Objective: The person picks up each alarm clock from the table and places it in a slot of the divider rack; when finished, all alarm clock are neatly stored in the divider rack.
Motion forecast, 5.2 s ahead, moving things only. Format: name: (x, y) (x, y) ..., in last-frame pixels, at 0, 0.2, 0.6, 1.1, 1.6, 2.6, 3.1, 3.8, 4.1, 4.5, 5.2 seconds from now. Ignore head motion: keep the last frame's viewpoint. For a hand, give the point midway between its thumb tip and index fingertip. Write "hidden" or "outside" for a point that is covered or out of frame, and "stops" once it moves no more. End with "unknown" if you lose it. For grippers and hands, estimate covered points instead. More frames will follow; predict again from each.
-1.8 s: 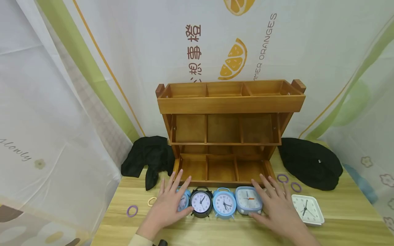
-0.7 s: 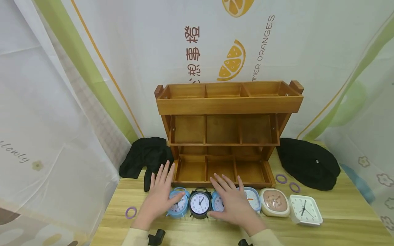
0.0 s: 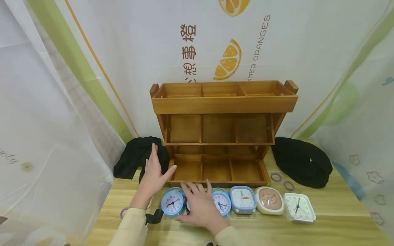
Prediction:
round blue alarm clock: (172, 203) (172, 203) (172, 203) (170, 204) (171, 204) (172, 191) (181, 176) (185, 168) stops
left hand: (166, 155) (166, 148) (169, 140) (167, 131) stops
right hand: (177, 201) (169, 204) (166, 206) (167, 207) (168, 207) (171, 193) (180, 179) (184, 170) stops

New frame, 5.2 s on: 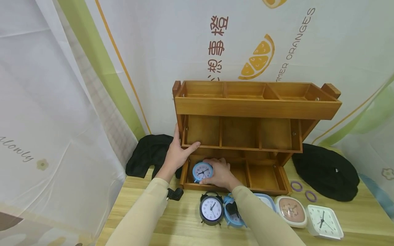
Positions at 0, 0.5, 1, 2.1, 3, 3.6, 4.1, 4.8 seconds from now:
round black alarm clock: (212, 209) (212, 209) (212, 209) (212, 209) (211, 209) (212, 209) (217, 196) (230, 177)
right hand: (201, 173) (201, 173) (202, 175) (210, 203) (207, 211) (206, 211) (213, 198) (227, 179)

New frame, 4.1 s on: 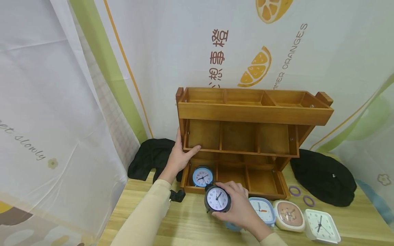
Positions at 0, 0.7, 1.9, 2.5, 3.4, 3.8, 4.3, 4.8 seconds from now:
round black alarm clock: (217, 199) (230, 181) (233, 177) (233, 180) stops
right hand: (213, 200) (227, 182) (231, 178) (232, 179) (231, 180) (232, 182) (233, 188) (233, 197)

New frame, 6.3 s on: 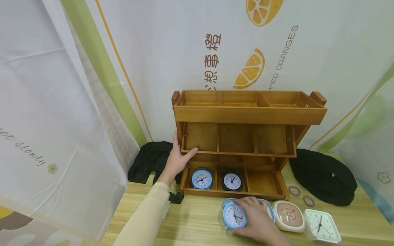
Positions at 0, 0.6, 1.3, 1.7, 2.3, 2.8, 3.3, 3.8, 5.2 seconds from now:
round blue alarm clock: (235, 216) (235, 216) (240, 209) (246, 202) (255, 190) (259, 182) stops
right hand: (231, 217) (231, 218) (236, 210) (243, 203) (252, 191) (257, 182) stops

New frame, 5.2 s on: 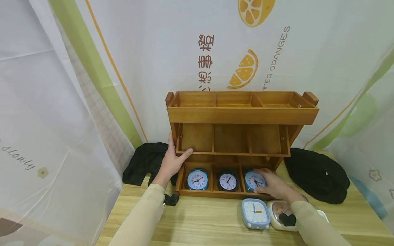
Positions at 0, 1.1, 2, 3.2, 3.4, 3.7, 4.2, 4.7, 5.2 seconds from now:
square light blue alarm clock: (255, 213) (255, 213) (255, 213) (253, 216) (253, 217) (250, 216) (245, 199) (235, 174) (222, 157)
right hand: (253, 182) (254, 183) (246, 211) (249, 218) (249, 219) (245, 217) (242, 200) (232, 176) (220, 158)

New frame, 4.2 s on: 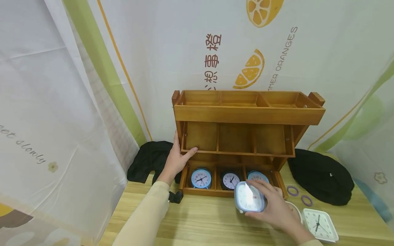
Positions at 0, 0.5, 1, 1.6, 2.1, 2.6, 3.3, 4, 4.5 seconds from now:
square light blue alarm clock: (249, 197) (239, 172) (227, 156) (208, 138) (201, 135) stops
right hand: (246, 199) (236, 175) (224, 157) (205, 139) (199, 135) (197, 135) (200, 135) (219, 165) (236, 182)

